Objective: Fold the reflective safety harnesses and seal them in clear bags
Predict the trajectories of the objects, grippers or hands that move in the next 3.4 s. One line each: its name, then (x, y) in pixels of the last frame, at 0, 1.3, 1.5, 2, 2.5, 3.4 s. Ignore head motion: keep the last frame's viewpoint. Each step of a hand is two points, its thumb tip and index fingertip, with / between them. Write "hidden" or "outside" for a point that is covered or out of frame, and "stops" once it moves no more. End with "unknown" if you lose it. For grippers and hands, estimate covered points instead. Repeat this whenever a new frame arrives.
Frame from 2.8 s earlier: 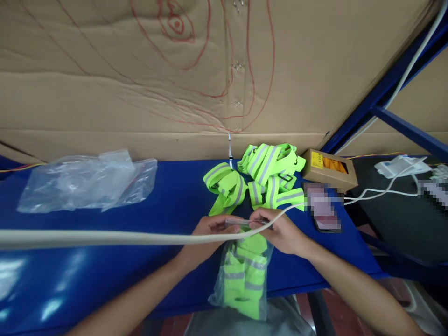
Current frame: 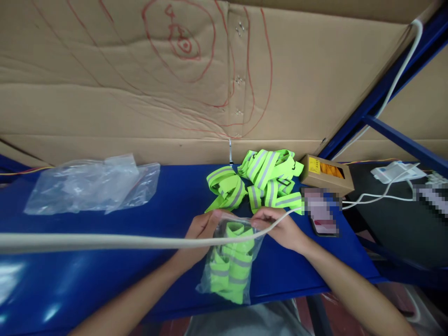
clear bag with folded neon harness: (230, 259) (174, 215) (170, 202) (158, 188) (153, 186) (153, 186)
empty clear zip bag: hidden hidden hidden hidden (85, 181) (204, 280)
left hand: (221, 211)/(236, 221) (162, 233)/(165, 228) (157, 227)/(165, 218) (174, 206)/(171, 198) (103, 171)/(97, 176) (218, 223)/(221, 205)
right hand: (251, 224)/(251, 227) (253, 214)/(248, 228) (252, 216)/(248, 229) (245, 231)/(244, 241) (246, 231)/(244, 242) (241, 232)/(243, 238)

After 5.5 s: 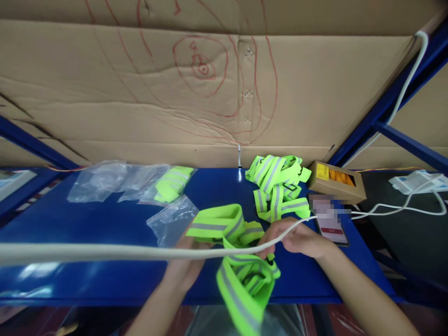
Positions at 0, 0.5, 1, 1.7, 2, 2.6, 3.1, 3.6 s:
neon reflective safety harness: (237, 257) (208, 241) (226, 250) (226, 249) (230, 251) (226, 258) stops
left hand: (204, 225)/(210, 214) (160, 196)/(165, 183) (156, 243)/(162, 216) (254, 227)/(255, 227) (240, 223)/(235, 218) (241, 235)/(260, 222) (244, 224)/(250, 213) (240, 225)/(244, 219)
right hand: (278, 243)/(267, 244) (262, 256)/(245, 225) (275, 216)/(269, 195) (269, 215)/(269, 188) (266, 216)/(263, 204) (256, 227)/(253, 222) (257, 225)/(252, 215) (256, 225)/(251, 217)

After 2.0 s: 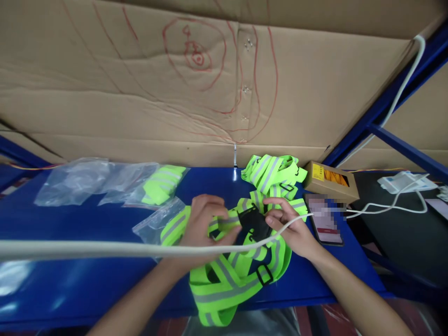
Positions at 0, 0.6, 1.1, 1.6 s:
neon reflective safety harness: (227, 257) (222, 264) stops
left hand: (237, 227)/(232, 221) (238, 238)/(258, 224) (241, 227)/(248, 215) (237, 228)/(240, 220)
right hand: (265, 219)/(261, 206) (254, 230)/(250, 224) (255, 228)/(249, 216) (254, 228)/(248, 219)

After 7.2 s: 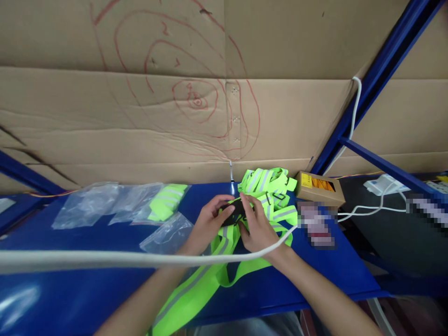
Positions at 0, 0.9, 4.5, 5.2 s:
neon reflective safety harness: (217, 254) (228, 215) (190, 250) (202, 248)
left hand: (235, 207)/(234, 199) (231, 120)/(240, 127) unknown
right hand: (243, 221)/(241, 192) (225, 214)/(220, 149) (230, 215)/(226, 206) (217, 306)/(218, 256)

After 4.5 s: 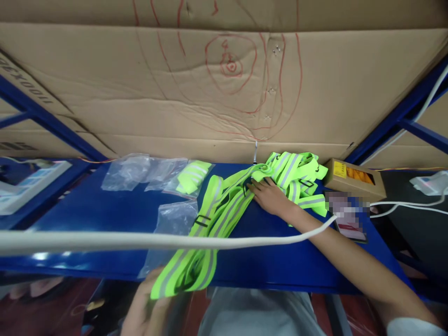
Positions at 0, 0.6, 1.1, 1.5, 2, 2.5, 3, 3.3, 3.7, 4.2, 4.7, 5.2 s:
neon reflective safety harness: (214, 222) (228, 222) (240, 215) (255, 219) (262, 227) (260, 224) (269, 222) (264, 224) (257, 225) (260, 234) (256, 224) (255, 224)
right hand: (252, 196)/(247, 187) (244, 274)/(243, 232) (285, 295)/(258, 286) (311, 292)/(309, 301) (314, 269)/(316, 277) (316, 262)/(305, 262) (311, 267)/(306, 268) (307, 310)/(293, 265) (303, 288)/(283, 271) (311, 301)/(297, 297) (286, 280)/(284, 272) (286, 303)/(272, 272)

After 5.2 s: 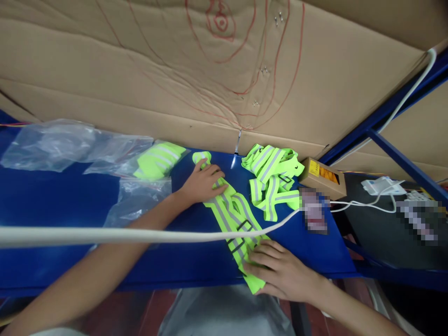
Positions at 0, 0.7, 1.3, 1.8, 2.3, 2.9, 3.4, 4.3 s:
neon reflective safety harness: (232, 218) (230, 210) (227, 204) (230, 209) (228, 210) (229, 204) (229, 202) (240, 212)
left hand: (227, 185)/(224, 179) (228, 187)/(230, 185) (232, 193)/(235, 189) (234, 203)/(241, 200) (233, 197)/(242, 190) (229, 188)/(239, 182) (236, 207)/(238, 177) (251, 217)/(250, 183)
right hand: (256, 297)/(245, 268) (241, 285)/(234, 247) (220, 233)/(229, 222) (226, 237)/(227, 224) (222, 250)/(221, 216) (221, 199)/(226, 192) (221, 199)/(229, 184) (233, 217)/(232, 195)

